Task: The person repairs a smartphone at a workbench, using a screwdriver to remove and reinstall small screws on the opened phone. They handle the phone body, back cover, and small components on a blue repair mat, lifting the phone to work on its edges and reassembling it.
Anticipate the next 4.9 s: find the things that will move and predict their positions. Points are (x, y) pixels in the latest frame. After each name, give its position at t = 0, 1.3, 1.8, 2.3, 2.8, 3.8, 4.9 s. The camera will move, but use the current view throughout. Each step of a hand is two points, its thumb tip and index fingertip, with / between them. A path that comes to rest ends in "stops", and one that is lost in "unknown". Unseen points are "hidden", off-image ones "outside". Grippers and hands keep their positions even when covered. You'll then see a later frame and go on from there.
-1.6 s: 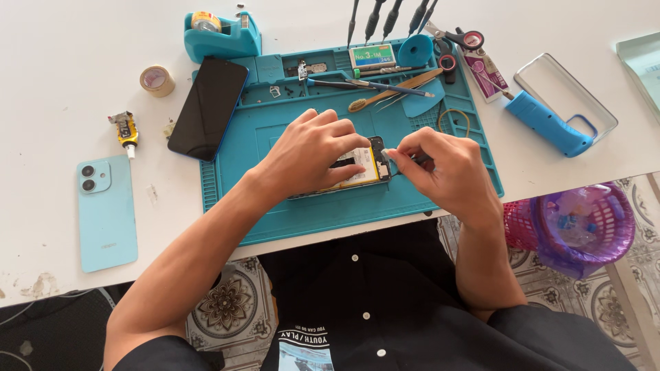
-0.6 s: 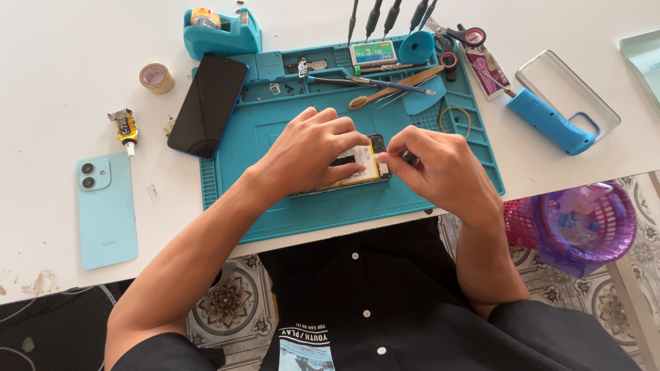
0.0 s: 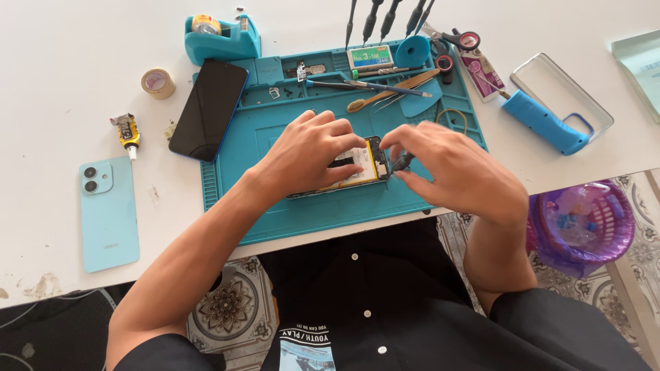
left hand: (359, 170)/(361, 146) (367, 169)/(367, 166) (376, 181)/(376, 167) (368, 178)/(362, 176) (355, 155)/(356, 155) (278, 95)/(268, 110) (290, 86)/(278, 104)
right hand: (390, 173)/(382, 142) (384, 162)/(398, 135) (380, 168)/(387, 137) (371, 173)/(375, 153) (386, 157)/(393, 144) (387, 181)/(398, 144) (400, 178)/(415, 135)

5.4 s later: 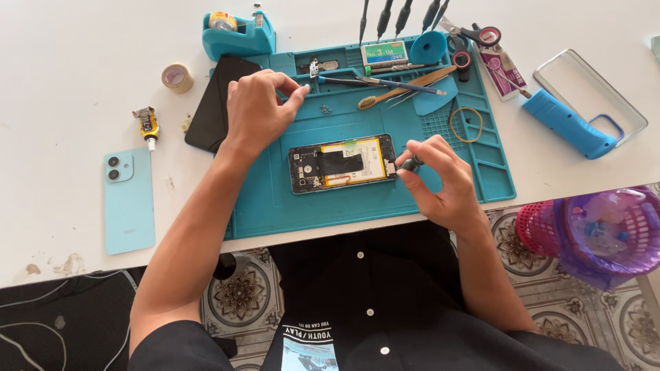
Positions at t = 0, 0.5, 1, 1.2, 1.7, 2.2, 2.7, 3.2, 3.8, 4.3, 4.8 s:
gray precision screwdriver: (408, 165) (413, 156) (414, 161) (412, 158) (412, 157) (409, 163) (407, 164) (406, 165) (409, 145) (427, 139) (418, 143)
left hand: (306, 91)/(296, 98) (314, 112)/(325, 70) (295, 75)/(292, 98) (286, 97)/(285, 102) (304, 96)/(303, 97) (346, 125)/(341, 120) (349, 133)/(351, 111) (347, 133)/(346, 117) (346, 152)/(350, 148) (357, 148)/(365, 149) (359, 150)/(368, 150)
right hand: (398, 174)/(408, 141) (401, 165)/(426, 133) (399, 173)/(430, 140) (395, 175)/(428, 132) (401, 170)/(423, 134) (408, 174)/(422, 147) (394, 172)/(413, 148) (395, 179)/(418, 150) (406, 148)/(445, 140) (427, 139)/(464, 136) (419, 147)/(457, 135)

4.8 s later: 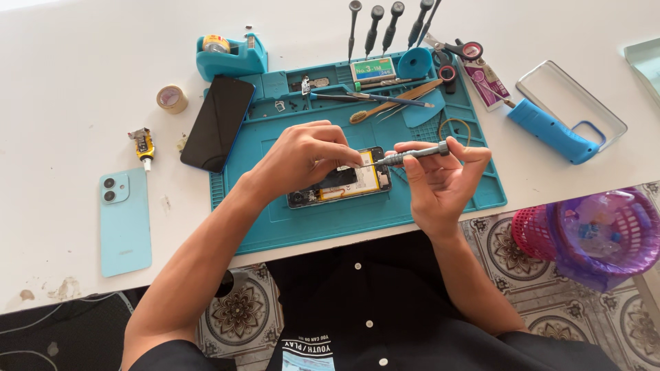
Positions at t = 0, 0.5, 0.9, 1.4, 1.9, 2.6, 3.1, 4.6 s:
gray precision screwdriver: (408, 156) (406, 156) (407, 157) (414, 154) (411, 155) (410, 156) (403, 160) (315, 80)
left hand: (352, 164)/(360, 164) (353, 166)/(360, 165) (359, 168)/(360, 154) (342, 151)/(350, 150) (294, 128)/(288, 125) (283, 118)/(287, 115) (275, 122)/(277, 118) (287, 124)/(281, 106)
right hand: (410, 159)/(445, 147) (407, 160)/(444, 148) (408, 162)/(444, 148) (414, 156)/(450, 145) (412, 158)/(447, 144) (409, 158)/(444, 144) (403, 158)/(437, 151) (309, 89)/(313, 57)

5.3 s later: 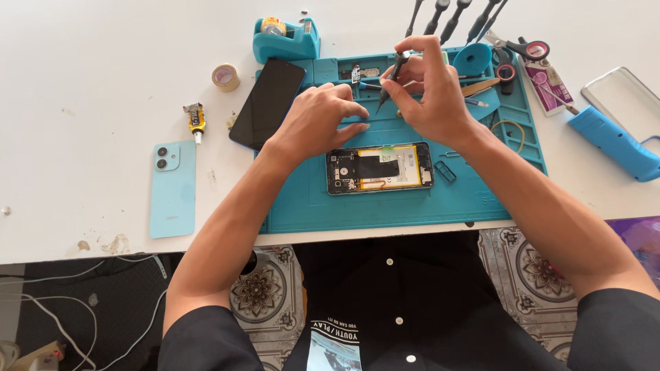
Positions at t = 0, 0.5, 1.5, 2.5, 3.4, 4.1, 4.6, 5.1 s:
gray precision screwdriver: (392, 79) (382, 85) (384, 82) (381, 86) (378, 89) (372, 98) (366, 100) (366, 103)
left hand: (364, 128)/(364, 118) (360, 129)/(358, 119) (362, 124)/(358, 102) (362, 125)/(354, 121) (361, 126)/(352, 124) (363, 133)/(353, 133) (362, 136)/(354, 136) (349, 138)/(354, 138)
right hand: (385, 83)/(399, 50) (376, 89)/(391, 57) (383, 80)/(406, 54) (378, 88)/(401, 61) (376, 91)/(396, 62) (367, 104)/(377, 70) (364, 112)/(371, 77) (365, 113)/(372, 78)

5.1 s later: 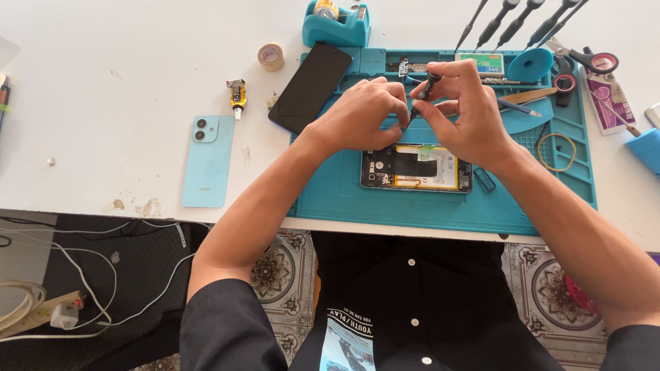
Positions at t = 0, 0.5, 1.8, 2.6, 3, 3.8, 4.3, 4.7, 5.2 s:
opened smartphone with exposed battery: (417, 168) (417, 168) (426, 116) (395, 112) (399, 123) (402, 123) (398, 124) stops
gray precision screwdriver: (422, 97) (521, 102) (562, 4) (528, 43) (496, 63) (488, 76) (481, 79) (485, 74) (480, 76)
left hand: (395, 131)/(400, 132) (396, 123)/(400, 128) (436, 124)/(438, 107) (363, 52)/(420, 51) (365, 50)/(434, 55) (374, 58)/(435, 56) (378, 62)/(429, 57) (373, 61)/(425, 56) (372, 63)/(427, 52)
right hand: (418, 107)/(433, 71) (512, 115)/(563, 75) (563, 34)/(578, 14) (518, 48)/(574, 23) (496, 69)/(534, 52) (481, 81)/(526, 60) (473, 83)/(517, 64) (475, 76)/(510, 62) (469, 78)/(501, 66)

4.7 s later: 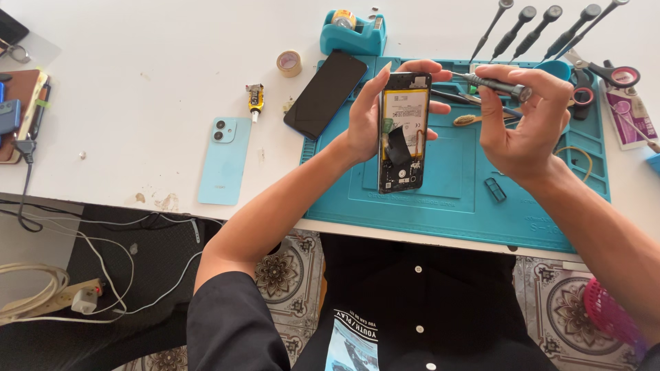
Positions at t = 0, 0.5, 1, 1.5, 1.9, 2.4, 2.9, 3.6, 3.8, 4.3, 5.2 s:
gray precision screwdriver: (492, 86) (486, 87) (480, 90) (480, 91) (478, 92) (469, 94) (465, 104) (466, 99) (465, 100) (465, 100) (472, 97)
left hand: (383, 71)/(435, 67) (383, 72)/(438, 63) (383, 72)/(439, 63) (383, 73)/(440, 63) (377, 67)/(433, 60) (398, 63)/(425, 65) (418, 83)/(428, 86) (416, 81)/(429, 86) (416, 81)/(430, 86) (416, 80)/(429, 85) (414, 74)/(424, 88)
right hand: (482, 87)/(516, 74) (476, 90)/(507, 79) (471, 94)/(502, 82) (470, 93)/(501, 82) (469, 95)/(499, 84) (469, 95)/(498, 86) (459, 103)/(488, 93) (462, 96)/(490, 87) (462, 98)/(489, 89) (461, 97)/(488, 87) (472, 99)/(498, 85)

